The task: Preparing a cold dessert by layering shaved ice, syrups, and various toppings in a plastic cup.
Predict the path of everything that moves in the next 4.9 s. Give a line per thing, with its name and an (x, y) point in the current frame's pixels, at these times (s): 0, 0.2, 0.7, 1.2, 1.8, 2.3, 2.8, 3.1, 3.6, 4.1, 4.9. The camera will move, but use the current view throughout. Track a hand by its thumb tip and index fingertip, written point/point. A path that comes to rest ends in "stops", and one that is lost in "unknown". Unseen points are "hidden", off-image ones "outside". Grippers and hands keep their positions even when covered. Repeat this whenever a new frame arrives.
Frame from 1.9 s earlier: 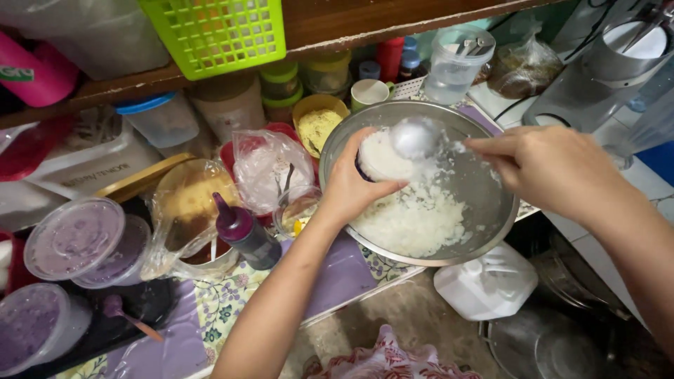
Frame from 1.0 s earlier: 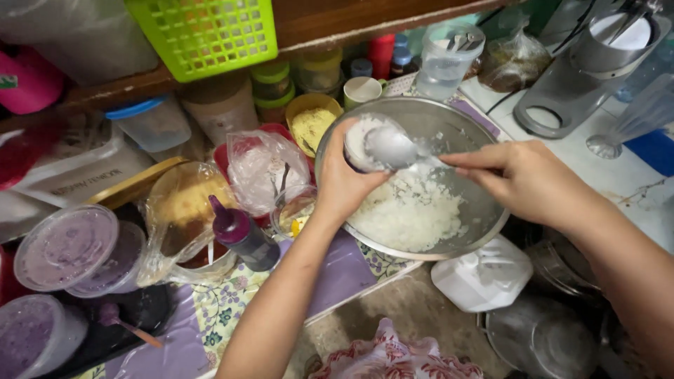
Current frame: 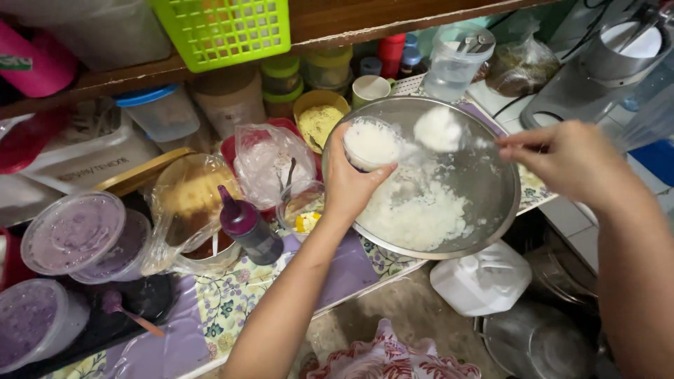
plastic cup with purple syrup and shaved ice: (371, 146) (378, 146) (387, 144) (394, 149) (377, 145) (360, 141) (367, 142) (376, 149) (385, 154) stops
large metal spoon: (463, 138) (434, 135) (454, 104) (424, 156) (456, 133) (408, 191) (437, 123) (447, 107) (418, 141) (425, 126) (431, 136)
left hand: (392, 164)/(349, 122) (400, 165)/(357, 121) (406, 166)/(366, 120) (413, 175)/(377, 123) (397, 168)/(357, 122) (384, 158)/(336, 120) (385, 160)/(340, 120) (393, 166)/(353, 124) (404, 170)/(366, 121) (401, 164)/(368, 122) (399, 164)/(363, 120)
right hand: (500, 161)/(492, 148) (484, 154)/(479, 137) (490, 143)/(483, 124) (471, 172)/(453, 159) (493, 160)/(481, 151) (427, 200)/(420, 194) (477, 144)/(471, 132) (481, 138)/(475, 126) (465, 165)/(456, 148) (470, 175)/(449, 149) (472, 181)/(449, 152)

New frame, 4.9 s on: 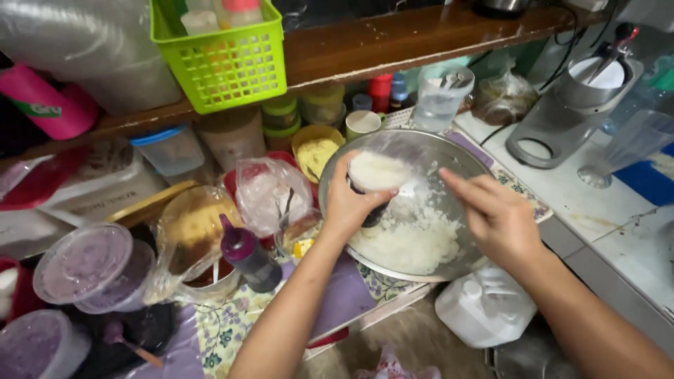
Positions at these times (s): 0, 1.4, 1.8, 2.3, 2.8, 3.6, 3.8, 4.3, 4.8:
plastic cup with purple syrup and shaved ice: (376, 182) (367, 173) (366, 177) (375, 188) (381, 190) (401, 94) (447, 93) (537, 151) (517, 159)
large metal spoon: (420, 162) (447, 174) (442, 177) (455, 168) (442, 188) (451, 213) (455, 222) stops
left hand: (394, 189)/(359, 150) (384, 176)/(347, 144) (384, 171)/(352, 144) (378, 176)/(365, 149) (378, 187)/(377, 152) (417, 79)/(400, 52) (463, 82)/(441, 51) (550, 156)/(536, 123) (502, 182)/(494, 143)
right hand: (461, 202)/(438, 175) (496, 212)/(469, 189) (490, 212)/(470, 192) (489, 199)/(480, 183) (477, 205)/(464, 192) (482, 204)/(478, 189) (526, 199)/(524, 183) (546, 209)/(568, 190) (510, 179)/(531, 157)

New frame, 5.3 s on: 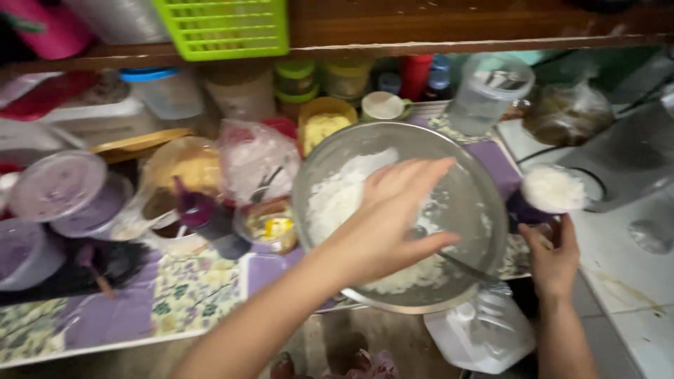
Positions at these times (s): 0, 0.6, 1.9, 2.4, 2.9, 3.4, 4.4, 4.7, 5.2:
plastic cup with purple syrup and shaved ice: (544, 198) (472, 216) stops
clear plastic cup with yellow toppings: (269, 224) (269, 224) (139, 280) (152, 264) (169, 241) (246, 259) (228, 288) stops
yellow syrup squeeze bottle: outside outside outside outside outside (371, 185) (356, 207) (364, 211) (367, 221)
left hand: (443, 245)/(439, 168) (273, 268)/(232, 231) (152, 302)/(127, 273) unknown
right hand: (518, 230)/(552, 207) (576, 249)/(602, 236) outside outside outside (352, 243)/(329, 170) (336, 231)/(296, 186) (345, 238)/(303, 186) (345, 242)/(304, 193)

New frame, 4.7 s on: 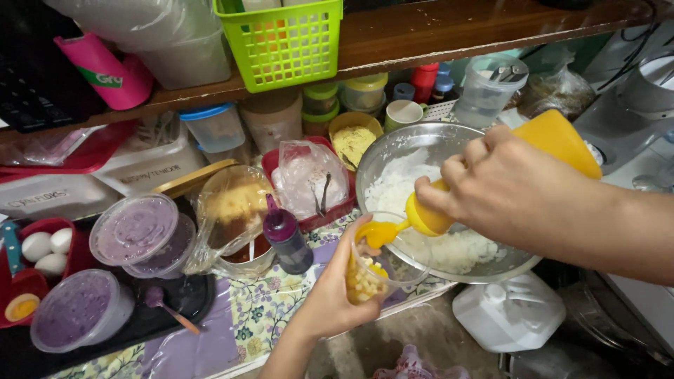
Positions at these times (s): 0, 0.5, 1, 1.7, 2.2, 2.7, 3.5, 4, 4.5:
clear plastic cup with yellow toppings: (382, 261) (385, 262) (389, 261) (391, 272) (388, 261) (390, 257) (367, 254) hidden hidden
yellow syrup squeeze bottle: (500, 174) (507, 178) (517, 188) (492, 182) (512, 191) (528, 211) (439, 184) outside outside
left hand: (384, 302)/(369, 218) (394, 307)/(367, 225) (398, 299)/(377, 225) (387, 315)/(384, 228) (408, 302)/(370, 224) (400, 287)/(373, 220) (391, 299)/(359, 217) unknown
right hand: (477, 200)/(431, 173) (480, 202)/(434, 177) (486, 209)/(444, 181) (466, 203)/(428, 179) (484, 211)/(454, 185) (497, 231)/(470, 205) (446, 215)/(413, 169) outside outside

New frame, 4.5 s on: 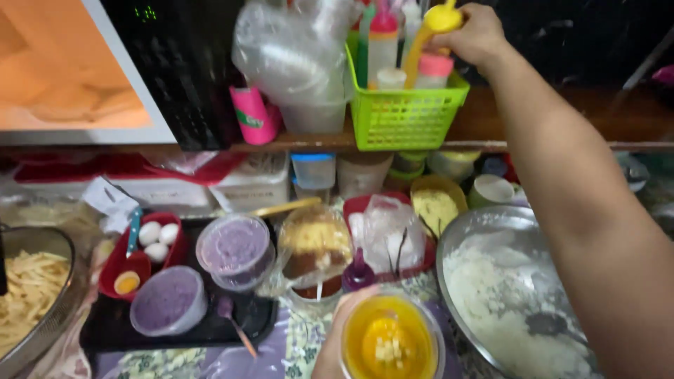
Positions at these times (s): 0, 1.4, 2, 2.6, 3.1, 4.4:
large metal spoon: (563, 332) (546, 357) (549, 320) (569, 239) (521, 311) (581, 288)
clear plastic cup with yellow toppings: hidden (495, 272) (476, 237) (492, 250) (484, 237) (495, 243)
yellow syrup squeeze bottle: (430, 42) hidden (487, 120) stops
right hand: (428, 38)/(444, 9) outside (599, 338)/(571, 332) (626, 301)/(601, 259) (545, 328)/(523, 316) (627, 326)/(635, 321)

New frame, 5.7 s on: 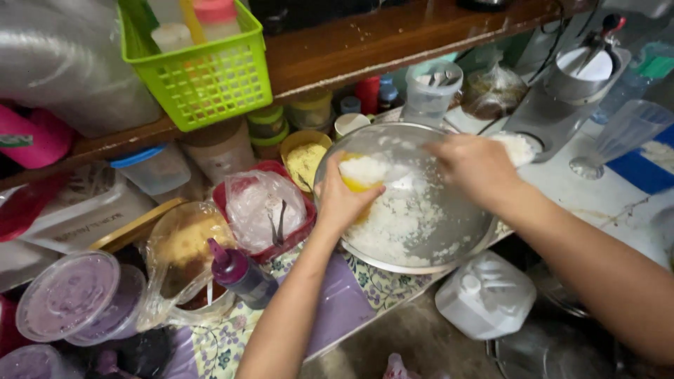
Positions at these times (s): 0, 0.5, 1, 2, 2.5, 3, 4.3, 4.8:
large metal spoon: (405, 148) (401, 196) (425, 197) (408, 165) (394, 179) (426, 174) (426, 156) (387, 213)
clear plastic cup with yellow toppings: (361, 180) (352, 165) (349, 161) (354, 175) (365, 174) (347, 166) (349, 165) (339, 162)
left hand: (382, 186)/(343, 150) (374, 181)/(329, 146) (371, 176)/(324, 144) (372, 173)/(337, 147) (381, 196)/(352, 147) (369, 187)/(331, 149) (370, 185)/(331, 150) (360, 181)/(316, 146)
right hand: (446, 165)/(429, 150) (422, 207)/(411, 204) (463, 192)/(449, 193) (450, 209)/(431, 175) (433, 191)/(415, 182) (465, 189)/(461, 186) (449, 165)/(445, 158) (401, 218)/(394, 217)

